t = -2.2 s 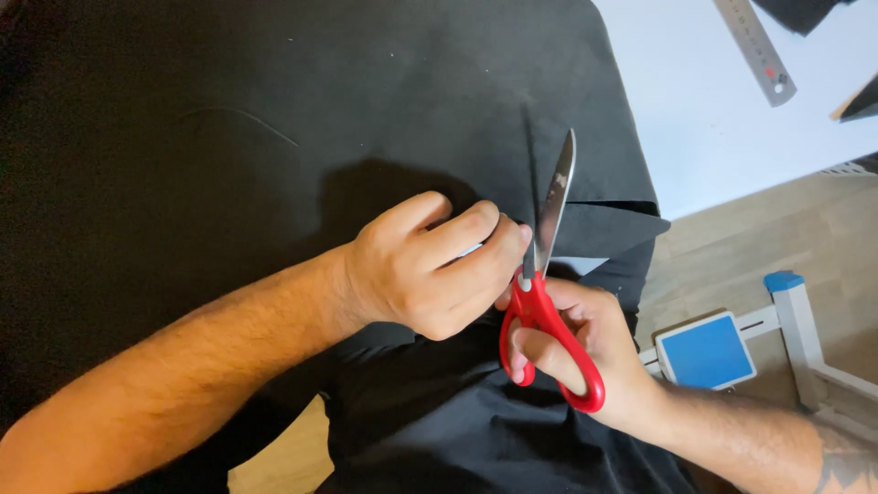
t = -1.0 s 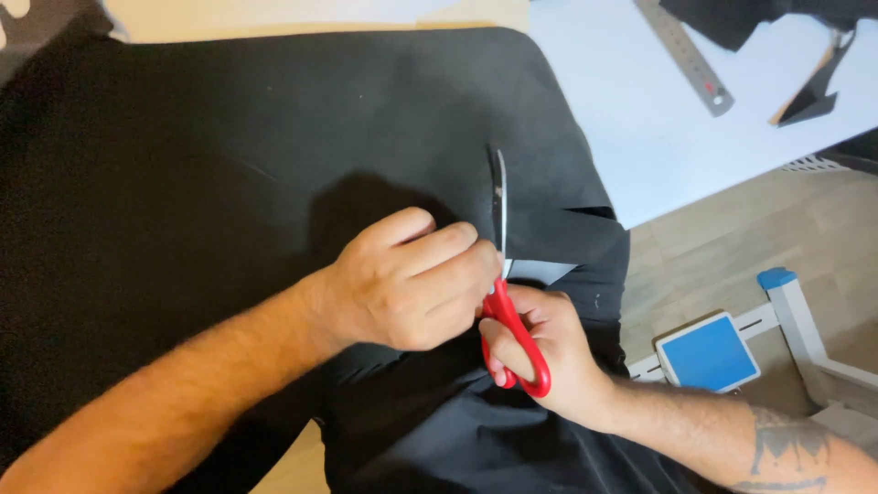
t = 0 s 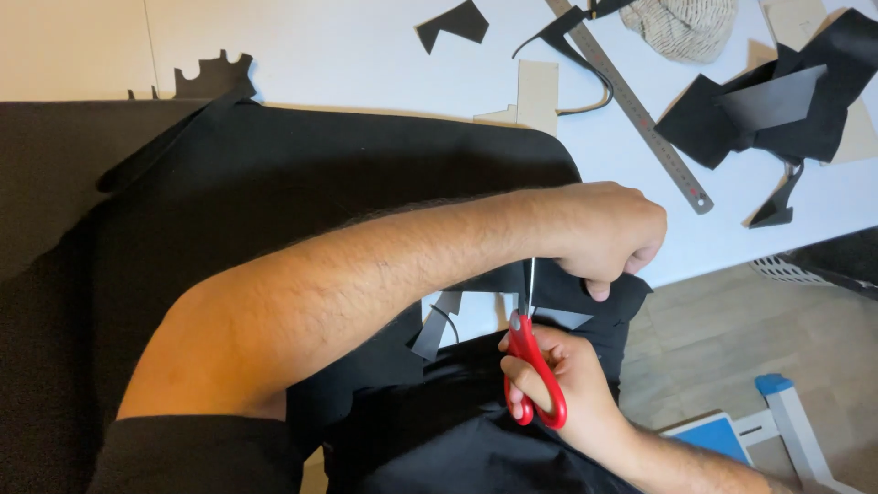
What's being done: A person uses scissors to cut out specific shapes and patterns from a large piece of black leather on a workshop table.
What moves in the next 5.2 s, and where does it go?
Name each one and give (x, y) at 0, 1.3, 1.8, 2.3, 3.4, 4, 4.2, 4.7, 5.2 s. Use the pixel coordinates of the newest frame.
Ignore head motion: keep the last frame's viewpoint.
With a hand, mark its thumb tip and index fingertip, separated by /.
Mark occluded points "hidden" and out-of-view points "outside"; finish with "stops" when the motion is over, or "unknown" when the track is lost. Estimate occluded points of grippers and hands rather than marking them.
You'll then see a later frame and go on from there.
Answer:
red-handled scissors: (523, 327) (560, 363) (788, 296) (682, 237) (520, 287) (499, 296) (498, 295) (501, 292) (504, 289)
cut-out black leather piece: (593, 294) (583, 56) (357, 119) (377, 183) (448, 150) (481, 152) stops
left hand: (590, 299)/(618, 273) (586, 41)/(569, 14) (333, 104)/(311, 89) (353, 175)/(339, 161) (442, 208)/(434, 116) (463, 228)/(472, 137) (466, 226)/(470, 136) (459, 240)/(457, 133) (464, 244)/(456, 139)
right hand: (505, 360)/(501, 364) (556, 409)/(546, 386) (779, 285)/(757, 287) (673, 292)/(662, 265) (503, 338)/(488, 310) (488, 347)/(490, 335) (488, 340)/(484, 328) (488, 342)/(481, 321) (491, 339)/(499, 331)

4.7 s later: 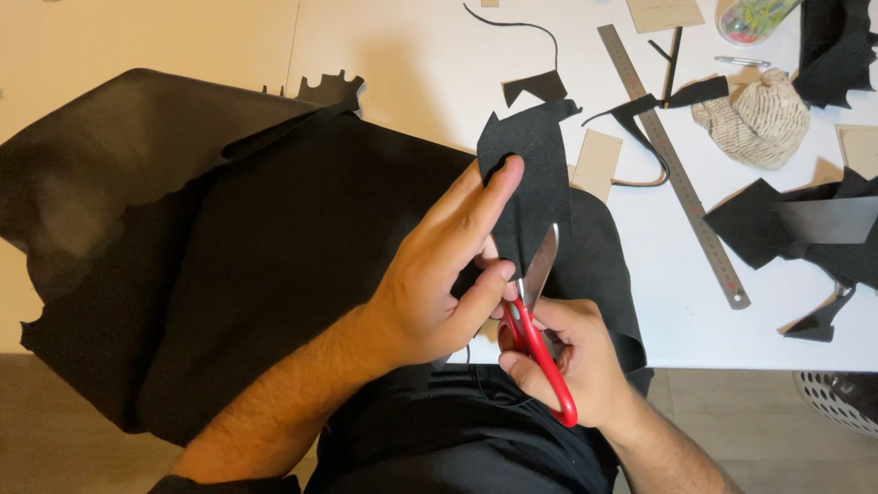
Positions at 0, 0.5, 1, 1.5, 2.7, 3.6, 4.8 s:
red-handled scissors: (521, 316) (524, 315) (524, 317) (527, 322) (520, 331) (515, 332) (524, 333)
cut-out black leather piece: (530, 187) (531, 188) (530, 192) (531, 192) (470, 244) (460, 266) (466, 275)
left hand: (497, 257)/(517, 171) (501, 262)/(515, 176) (503, 262)/(513, 171) (504, 265)/(513, 176) (498, 267)/(475, 212) (491, 287)/(449, 233) (496, 299)/(465, 240)
right hand: (499, 355)/(497, 337) (502, 354)/(511, 350) (503, 362)/(505, 348) (508, 351)/(504, 336) (505, 361)/(499, 351) (502, 363)/(497, 361) (507, 361)/(517, 370)

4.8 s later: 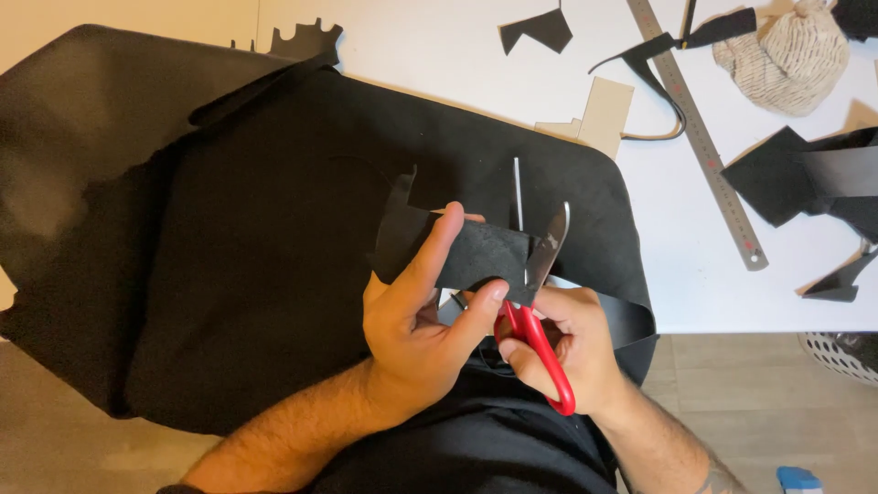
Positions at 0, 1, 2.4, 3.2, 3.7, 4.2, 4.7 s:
red-handled scissors: (525, 310) (520, 311) (527, 316) (503, 322) (503, 326) stops
cut-out black leather piece: (460, 251) (454, 255) (431, 217) (444, 246) stops
left hand: (493, 277)/(456, 213) (488, 284)/(451, 216) (431, 228)/(433, 221) (451, 258)/(448, 188) (447, 260)/(446, 192) (443, 261)/(444, 194) (440, 267)/(446, 197)
right hand: (508, 340)/(519, 350) (502, 338)/(511, 347) (501, 355)/(491, 326) (490, 356)/(482, 338) (491, 368)/(479, 340) (493, 367)/(478, 339) (495, 361)/(485, 344)

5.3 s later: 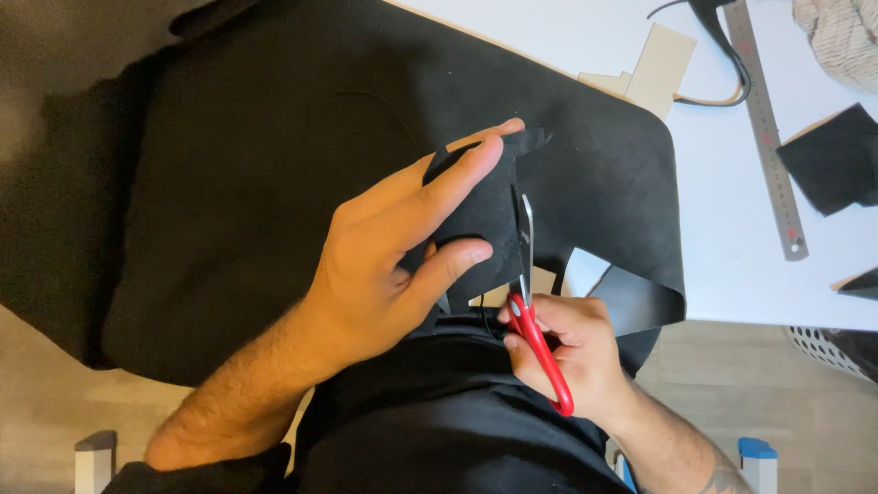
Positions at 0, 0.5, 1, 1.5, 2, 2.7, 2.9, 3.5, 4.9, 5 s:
red-handled scissors: (523, 307) (519, 304) (529, 299) (531, 299) (528, 299) (538, 295) (537, 297) (537, 294) (529, 320) (529, 322)
cut-out black leather piece: (483, 217) (483, 206) (494, 229) (493, 231) (494, 237) (500, 247) (501, 249) (502, 241) (486, 274) (486, 278)
left hand: (478, 234)/(492, 149) (481, 226)/(447, 175) (498, 237)/(500, 207) (495, 241)/(500, 205) (496, 244)/(499, 211) (503, 254)/(507, 222) (501, 255)/(505, 223) (493, 252)/(454, 153) (505, 259)/(440, 275) (502, 259)/(438, 275)
right hand: (507, 333)/(502, 327) (504, 332)/(500, 324) (507, 337)/(494, 315) (511, 328)/(516, 331) (506, 325)/(519, 340) (512, 323)/(539, 338) (512, 322)/(542, 338) (510, 320)/(541, 343) (522, 360)/(505, 337) (521, 361)/(505, 339)

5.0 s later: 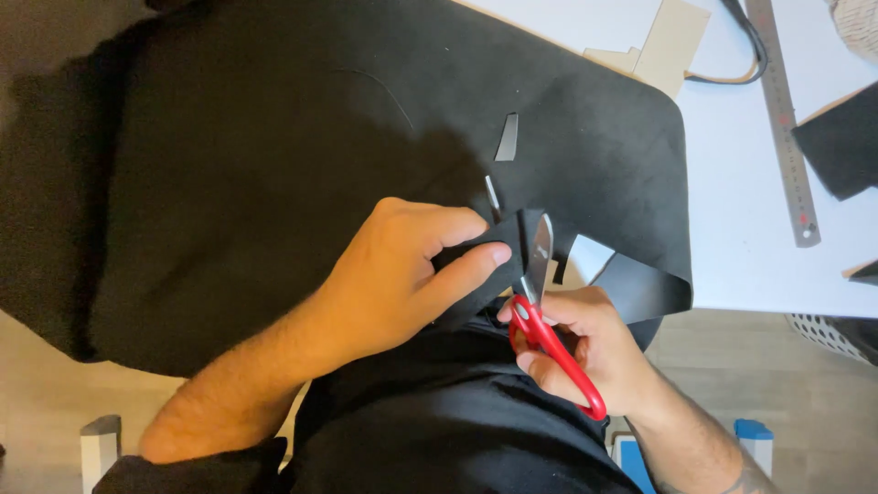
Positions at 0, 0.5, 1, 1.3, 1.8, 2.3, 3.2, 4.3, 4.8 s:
cut-out black leather piece: (483, 269) (479, 278) (476, 285) (475, 285) (481, 289) (481, 292) (490, 303) (500, 309) (516, 302)
left hand: (500, 249)/(433, 267) (502, 253)/(426, 265) (494, 255)/(419, 265) (486, 246)/(422, 271) (491, 249)/(427, 271) (487, 252)/(421, 272) (489, 263)/(431, 287) (488, 266)/(456, 286) (485, 260)/(450, 295)
right hand: (520, 353)/(503, 330) (517, 351)/(508, 331) (514, 344)/(510, 339) (513, 345)/(510, 342) (502, 352)/(521, 353) (507, 340)/(499, 327) (502, 337)/(532, 343) (499, 343)/(519, 346) (497, 345)/(508, 354)

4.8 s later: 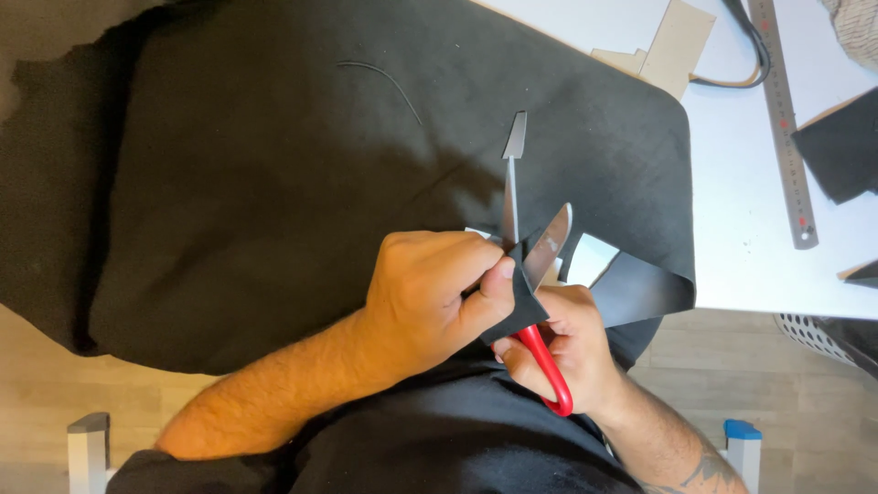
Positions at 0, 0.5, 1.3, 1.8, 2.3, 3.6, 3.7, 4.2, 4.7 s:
red-handled scissors: (524, 302) (526, 303) (524, 306) (513, 308) (512, 313) outside outside (842, 201) (768, 195)
cut-out black leather piece: (516, 302) (521, 300) (506, 310) (471, 320) (469, 326) outside stops
bunch of small leather scraps: hidden hidden hidden hidden hidden (484, 261) (484, 261) (486, 258) (396, 242)
left hand: (498, 257)/(462, 291) (502, 268)/(473, 299) (499, 263)/(495, 275) (487, 274)/(468, 293) (484, 277)/(459, 295) (525, 363)/(485, 361) (531, 382)/(486, 375) (495, 292)/(505, 280) (343, 252)/(375, 243)
right hand: (505, 342)/(516, 351) (507, 333)/(507, 349) (505, 348)/(511, 356) (509, 351)/(528, 357) (511, 347)/(528, 356) outside outside (795, 268)/(852, 190) (772, 258)/(794, 217)

